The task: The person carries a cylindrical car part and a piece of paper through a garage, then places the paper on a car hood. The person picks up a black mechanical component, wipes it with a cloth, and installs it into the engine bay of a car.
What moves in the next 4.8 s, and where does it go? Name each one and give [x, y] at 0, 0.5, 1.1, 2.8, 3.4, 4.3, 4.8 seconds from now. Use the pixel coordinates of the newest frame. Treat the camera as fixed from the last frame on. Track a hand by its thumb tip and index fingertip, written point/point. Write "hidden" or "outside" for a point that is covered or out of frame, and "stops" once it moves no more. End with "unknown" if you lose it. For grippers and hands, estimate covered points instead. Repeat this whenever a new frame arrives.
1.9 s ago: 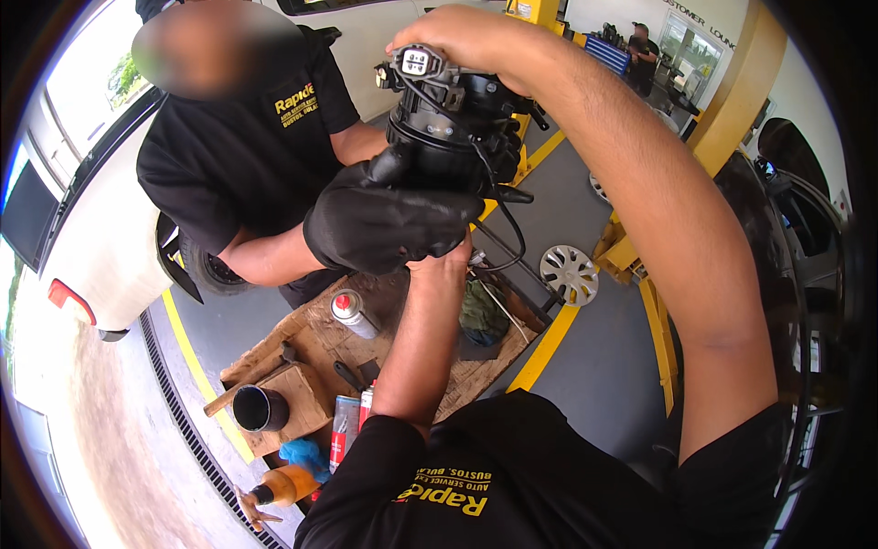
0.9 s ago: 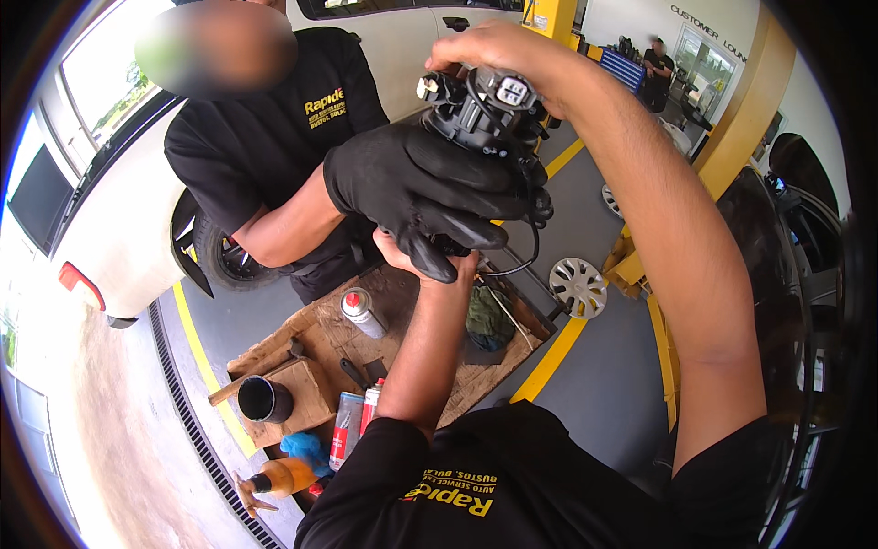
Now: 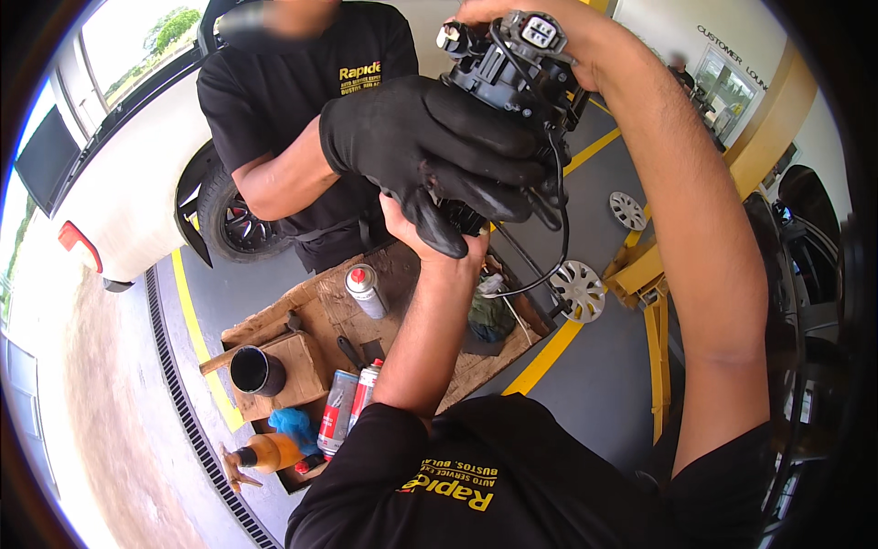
black fuel filter assembly: [491, 113] [501, 108] [528, 123] [534, 102] [553, 110] [553, 188] [618, 298]
left hand: [383, 182]/[421, 144] [386, 180]/[428, 138] [406, 177]/[444, 140] [409, 188]/[441, 146] [426, 177]/[464, 146] [498, 253]/[469, 192] [585, 377]/[602, 357]
right hand: [454, 17]/[449, 39] [463, 22]/[460, 42] [496, 28]/[494, 53] [527, 26]/[497, 45] [536, 39]/[518, 51] [682, 132]/[647, 116] [639, 315]/[600, 300]

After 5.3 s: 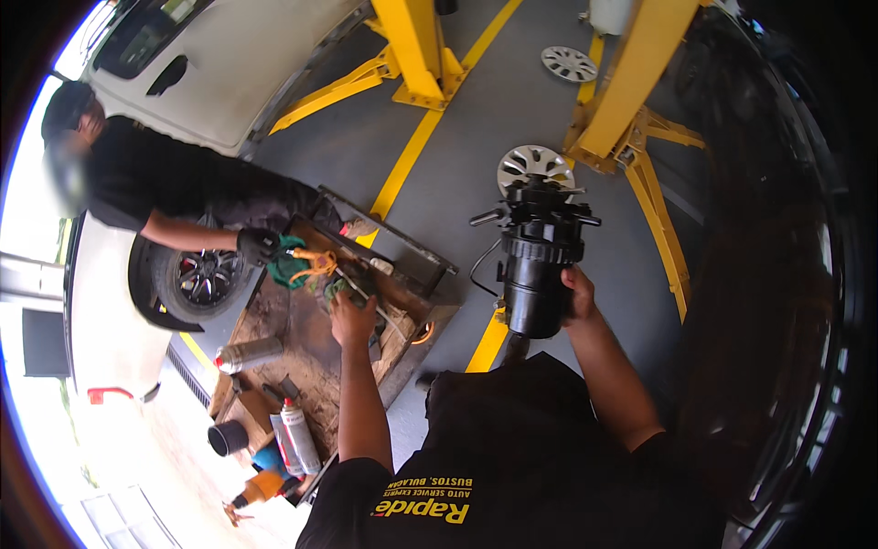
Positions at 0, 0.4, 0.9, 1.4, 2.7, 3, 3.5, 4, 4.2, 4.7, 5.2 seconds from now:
black fuel filter assembly: [539, 257] [576, 138] [508, 19] outside outside outside outside outside outside outside hidden
beige and green rag: hidden hidden hidden hidden hidden hidden hidden [775, 58] [775, 58] [775, 58] [783, 80]
left hand: [372, 299]/[347, 292] [363, 300]/[336, 295] [442, 51]/[432, 50] outside outside outside outside outside outside [737, 11]/[740, 13] [781, 79]/[786, 83]
right hand: [562, 271]/[527, 249] [601, 151]/[565, 132] [511, 22]/[510, 19] outside outside outside outside outside outside outside/[720, 4] unknown

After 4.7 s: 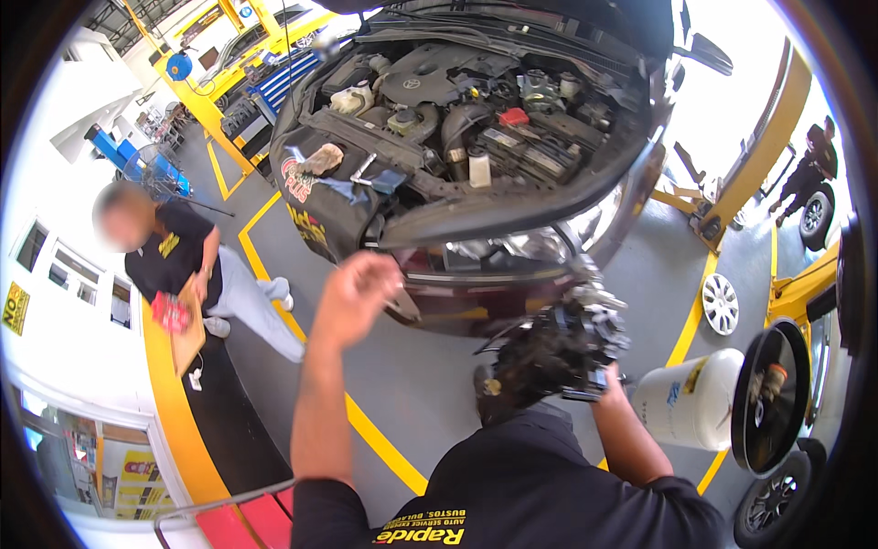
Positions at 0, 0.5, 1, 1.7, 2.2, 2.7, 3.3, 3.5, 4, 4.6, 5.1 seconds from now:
black fuel filter assembly: [556, 354] [544, 184] [508, 131] [540, 126] [548, 98] [529, 92] [513, 72] [524, 87] [543, 113] [513, 149] [512, 104]
beige and green rag: [322, 159] [334, 156] [439, 108] [509, 67] [522, 99] [478, 78] [488, 75] [477, 78] [478, 79] [501, 116] [515, 141]
left hand: [398, 280]/[395, 267] [332, 165]/[324, 156] [458, 150]/[444, 108] [503, 78]/[506, 74] [523, 141]/[514, 94] [491, 103]/[472, 76] [501, 119]/[497, 72] [482, 103]/[488, 76] [481, 112]/[482, 88] [483, 195]/[496, 161] [515, 143]/[489, 125]
right hand: [585, 368]/[567, 309] [585, 189]/[560, 154] [508, 139]/[501, 136] [553, 112]/[538, 113] [556, 97]/[550, 99] [526, 104]/[546, 99] [518, 91]/[549, 84] [544, 90]/[531, 83] [577, 107]/[541, 102] [536, 150]/[545, 127] [550, 129]/[543, 86]

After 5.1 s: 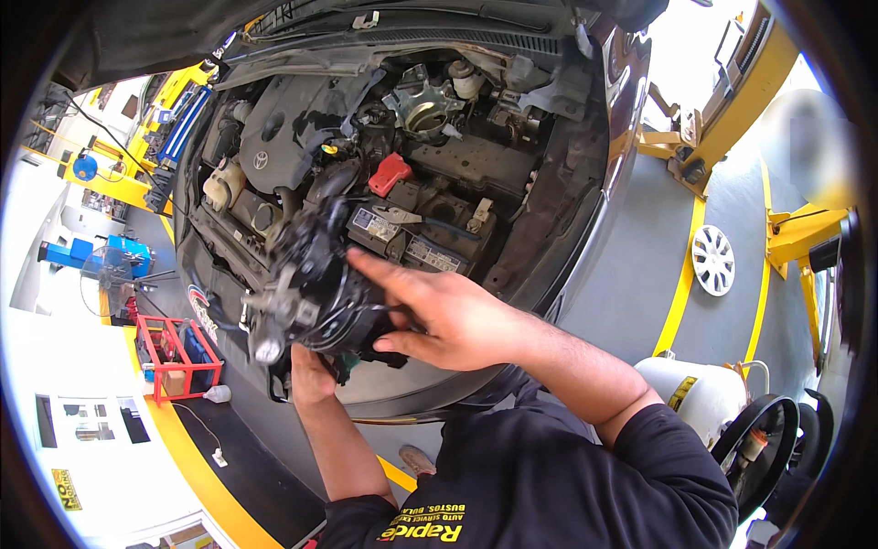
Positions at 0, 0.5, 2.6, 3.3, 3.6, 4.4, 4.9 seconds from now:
black fuel filter assembly: [322, 295] [328, 233] [340, 216] [338, 254] [342, 253] [362, 252] [361, 251]
beige and green rag: [346, 362] [364, 295] [304, 195] [305, 231] [313, 225] [336, 223] [326, 224]
left hand: [341, 384]/[324, 291] [327, 259]/[334, 222] [363, 241]/[304, 215] [334, 296]/[318, 262] [341, 295]/[323, 260] [357, 297]/[349, 254] [341, 296]/[334, 252]
right hand: [384, 345]/[356, 246] [389, 223]/[347, 204] [372, 232]/[360, 177] [467, 72]/[468, 64] [474, 71]/[481, 53] [490, 58]/[489, 58] [495, 64]/[496, 65]

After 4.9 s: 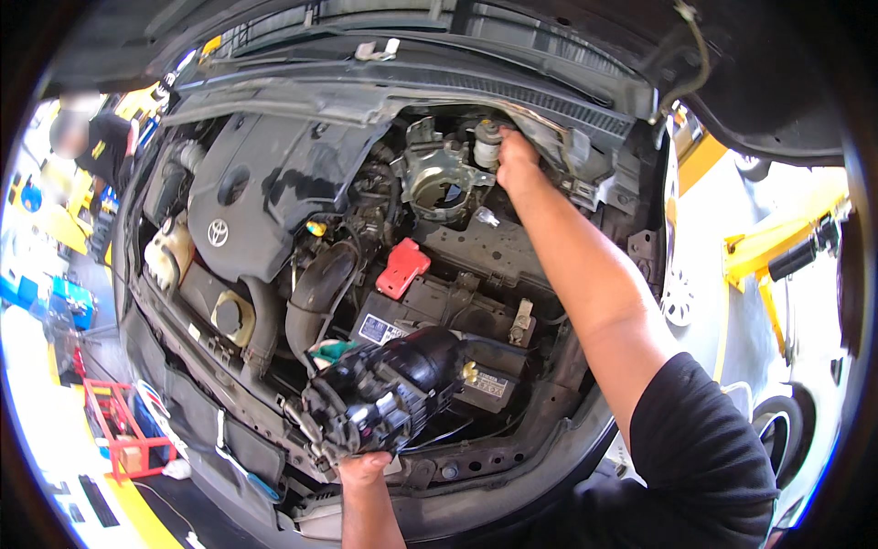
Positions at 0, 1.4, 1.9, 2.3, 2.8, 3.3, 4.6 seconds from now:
black fuel filter assembly: [387, 388] [351, 379] [342, 340] [356, 204] [370, 189] [351, 199] [329, 222]
beige and green rag: [331, 353] [387, 436] [380, 398] [391, 284] [412, 258] [398, 265] [362, 286]
black rubber hose: hidden [455, 125] [447, 129] [439, 129] [435, 131] [437, 124] hidden
left hand: [382, 457]/[342, 385] [378, 420]/[325, 366] [380, 373]/[297, 350] [373, 228]/[330, 216] [396, 201]/[342, 199] [369, 215]/[330, 205] [324, 246]/[303, 224]
right hand: [503, 126]/[502, 127] [455, 133]/[449, 121] [445, 142]/[440, 127] [443, 138]/[436, 129] [441, 134]/[436, 126] [434, 133]/[442, 123] [408, 153]/[405, 145]

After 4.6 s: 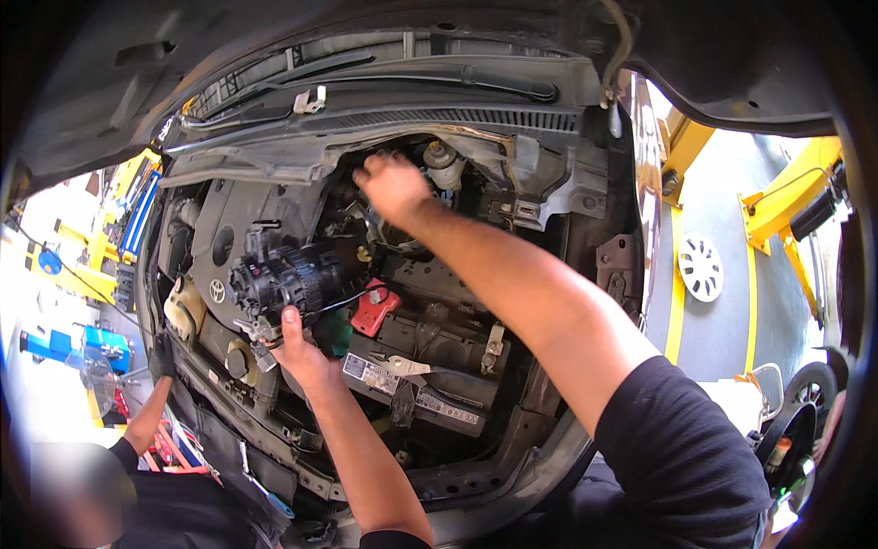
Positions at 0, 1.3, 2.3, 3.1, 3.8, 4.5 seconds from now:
black fuel filter assembly: [295, 280] [306, 300] [299, 303] [352, 201] [337, 210] [335, 216]
beige and green rag: [333, 334] [348, 355] [347, 357] [309, 231] [297, 245] [286, 232]
left hand: [290, 306]/[275, 283] [303, 328]/[288, 302] [315, 319]/[293, 305] [389, 207]/[315, 227] [370, 213]/[310, 234] [365, 229]/[293, 232]
right hand: [374, 187]/[371, 178] [465, 131]/[467, 133] [407, 175]/[400, 160] [399, 171]/[404, 153] [384, 174]/[387, 155] [376, 180]/[375, 163]

